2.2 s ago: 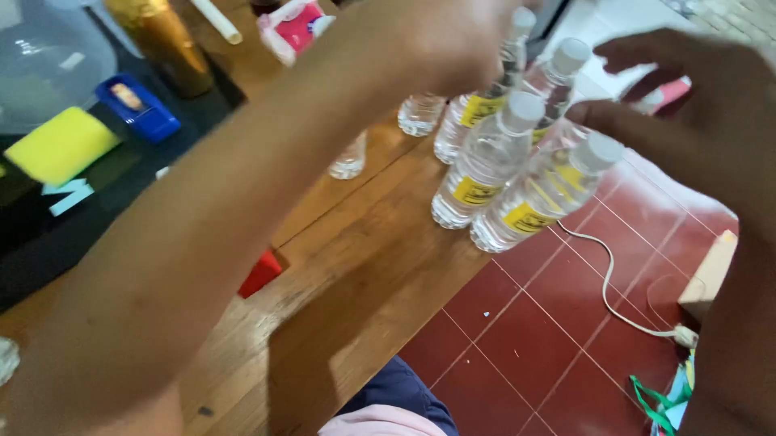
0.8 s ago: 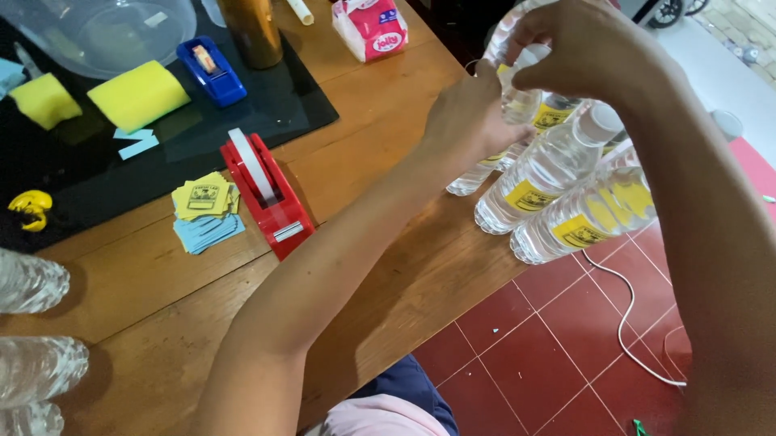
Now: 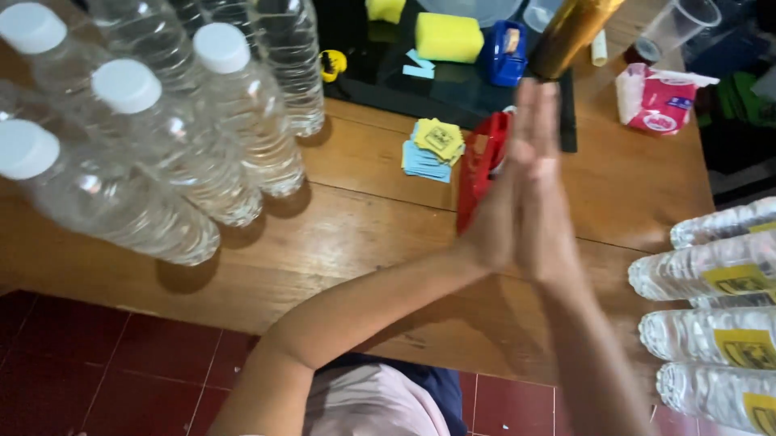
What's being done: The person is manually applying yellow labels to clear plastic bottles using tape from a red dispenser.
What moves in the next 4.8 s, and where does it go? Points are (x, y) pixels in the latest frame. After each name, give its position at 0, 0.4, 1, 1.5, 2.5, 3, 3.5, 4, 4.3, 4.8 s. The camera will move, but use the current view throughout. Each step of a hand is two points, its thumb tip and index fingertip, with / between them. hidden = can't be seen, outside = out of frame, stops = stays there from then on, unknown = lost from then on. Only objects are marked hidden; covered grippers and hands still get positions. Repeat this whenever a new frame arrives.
yellow printed label: (440, 139) (440, 139) (435, 131) (359, 252) (382, 266) (382, 266) (382, 266) (382, 266) (369, 264) (349, 261)
strip of clear tape: hidden hidden hidden hidden hidden (498, 249) (494, 251) (467, 268) (430, 279) (392, 263)
left hand: (519, 147)/(528, 97) (346, 109)/(360, 93) (357, 125)/(365, 106) (359, 245)/(377, 235) (465, 232)/(474, 192) (456, 234)/(463, 223) (505, 222)/(497, 230) (468, 247)/(465, 237) (401, 257)/(405, 223) (351, 261)/(354, 251)
right hand: (473, 164)/(480, 121) (377, 151)/(374, 184) (439, 153)/(441, 154) (382, 269)/(386, 267) (494, 197)/(495, 191) (495, 272)/(497, 271) (486, 276)/(486, 275) (461, 300)/(468, 289) (449, 302)/(461, 248) (425, 274)/(431, 237)

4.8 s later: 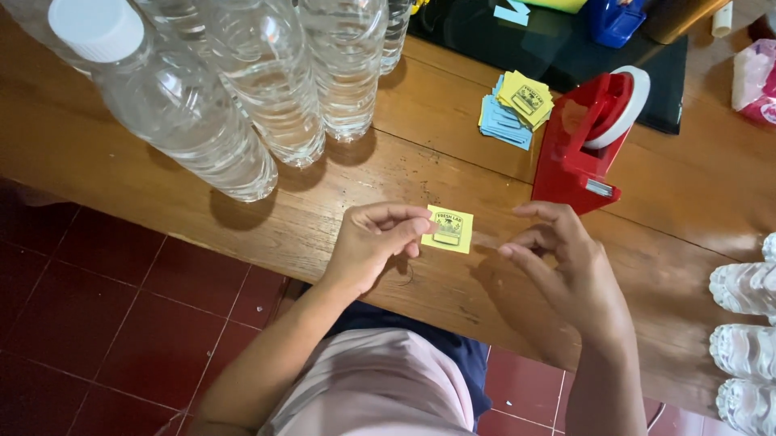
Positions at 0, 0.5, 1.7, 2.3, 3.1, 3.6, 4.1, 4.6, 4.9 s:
yellow printed label: (447, 229) (446, 226) (330, 242) hidden hidden (345, 44) (631, 94) (715, 127) outside
clear plastic bottle with white cap: (182, 119) (182, 119) (182, 119) (182, 119) (195, 157) (469, 174) (562, 182) (545, 199) (545, 188)
strip of clear tape: (470, 236) (451, 230) hidden hidden hidden hidden hidden hidden hidden
left hand: (425, 227)/(429, 217) (427, 221)/(423, 206) (339, 240)/(318, 225) (53, 166)/outside (232, 163)/(39, 168) (475, 207)/(397, 194) (577, 209)/(547, 196) (549, 235)/(506, 181) (538, 236)/(524, 145)
right hand: (505, 254)/(519, 214) (472, 235)/(493, 215) (450, 222)/(469, 197) (121, 28)/outside (73, 104)/outside (473, 142)/outside (618, 164)/(766, 7) (618, 199)/(750, 46) (690, 287)/outside

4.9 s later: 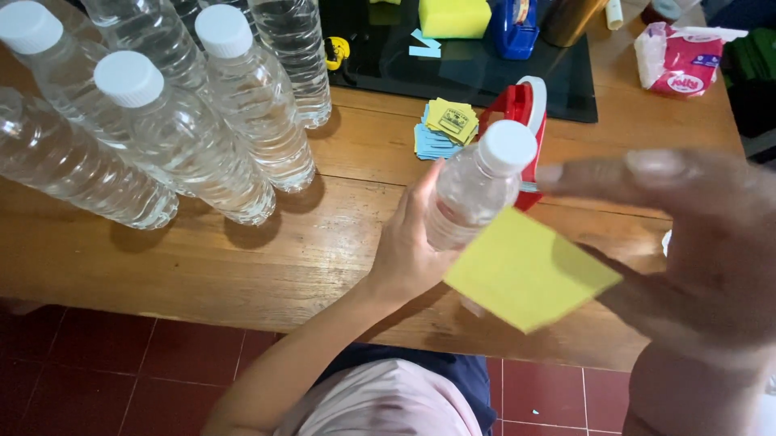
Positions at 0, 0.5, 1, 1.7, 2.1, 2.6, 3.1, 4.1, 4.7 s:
yellow printed label: (530, 269) (496, 245) (450, 275) (458, 226) (457, 213) (454, 209) (454, 210) (450, 206) hidden
clear plastic bottle with white cap: (470, 197) (485, 169) stops
left hand: (477, 241)/(439, 165) (475, 265)/(416, 160) (433, 282)/(428, 241) (434, 219)/(434, 213) (432, 203)/(431, 197) (437, 198)/(426, 181) (435, 198)/(430, 184) (463, 228)/(483, 210) (479, 212)/(488, 219)
right hand: (569, 262)/(650, 155) (531, 259)/(541, 264) (477, 297)/(480, 290) (479, 229)/(511, 199) (477, 221)/(499, 187) (474, 219)/(497, 188) (472, 218)/(496, 185) (518, 246)/(521, 233) (522, 250)/(523, 228)

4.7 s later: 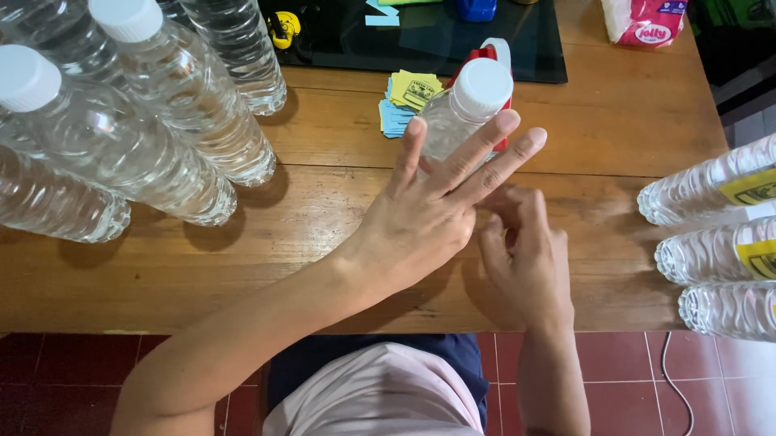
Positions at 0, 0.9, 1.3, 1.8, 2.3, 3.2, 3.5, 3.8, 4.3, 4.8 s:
yellow printed label: hidden hidden hidden (423, 187) (425, 188) (423, 177) (398, 155) (380, 153) (406, 152) (412, 148)
clear plastic bottle with white cap: (455, 127) (455, 127) (455, 127) (455, 127) (447, 147) (437, 137) (402, 127) (381, 127) (405, 113) (425, 110)
left hand: (448, 188)/(459, 194) (454, 185)/(472, 184) (457, 193)/(483, 182) (422, 204)/(438, 162) (430, 216)/(418, 112) (454, 193)/(438, 125) (423, 158)/(400, 115) (403, 141)/(391, 120) (420, 139)/(409, 112) (407, 127)/(409, 103)
right hand: (496, 223)/(496, 200) (469, 219)/(467, 213) (471, 219)/(469, 236) (468, 205)/(465, 209) (470, 197)/(471, 201) (483, 178)/(486, 160) (472, 129)/(440, 108) (404, 145)/(394, 119) (450, 109)/(402, 94) (444, 124)/(423, 98)

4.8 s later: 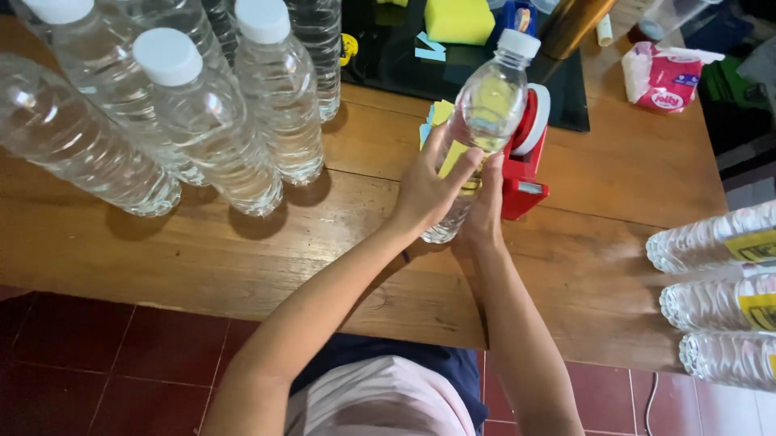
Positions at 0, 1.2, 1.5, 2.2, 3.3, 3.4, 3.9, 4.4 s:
left hand: (465, 147)/(458, 129) (464, 160)/(446, 103) (437, 157)/(449, 114) (433, 155)/(453, 126) (463, 167)/(453, 121) (460, 167)/(451, 120) (439, 152)/(460, 115) (442, 165)/(445, 121)
right hand: (499, 149)/(475, 126) (477, 158)/(471, 125) (479, 156)/(469, 125) (503, 157)/(469, 122) (488, 175)/(469, 141) (484, 177)/(467, 142) (480, 163)/(468, 130) (466, 174)/(460, 140)

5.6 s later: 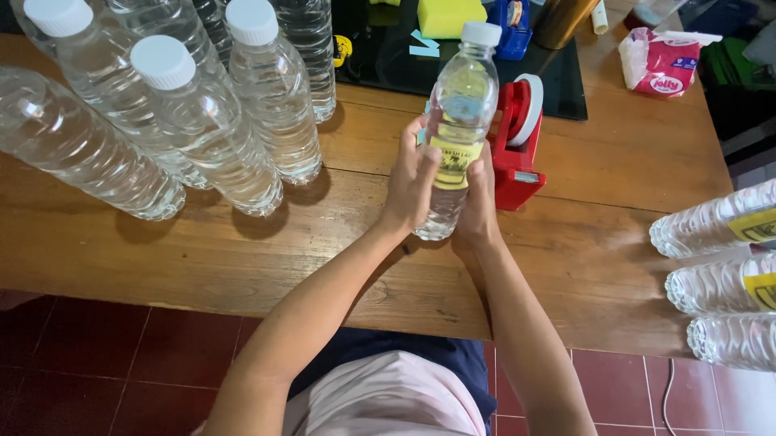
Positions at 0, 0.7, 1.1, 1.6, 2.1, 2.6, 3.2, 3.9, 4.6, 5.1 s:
yellow printed label: (452, 162) (462, 178) (456, 180) (459, 168) (460, 162) (462, 156) (452, 180) (458, 170) (459, 196) (468, 207)
clear plastic bottle with white cap: (458, 130) (469, 138) (465, 139) (467, 134) (467, 132) (466, 129) (472, 144) (466, 136) (472, 153) (479, 163)
left hand: (444, 148)/(438, 114) (443, 162)/(456, 136) (424, 155)/(456, 136) (447, 149)/(453, 125) (427, 137)/(457, 121) (438, 153)/(441, 112) (474, 169)/(455, 130) (461, 158)/(450, 121) (448, 180)/(468, 135) (452, 192)/(454, 141)
right hand: (492, 156)/(473, 127) (482, 159)/(463, 128) (486, 151)/(449, 126) (474, 148)/(456, 121) (477, 154)/(458, 127) (479, 155)/(467, 129) (481, 168)/(469, 130) (489, 168)/(461, 144) (485, 162)/(449, 149) (535, 170)/(509, 127)

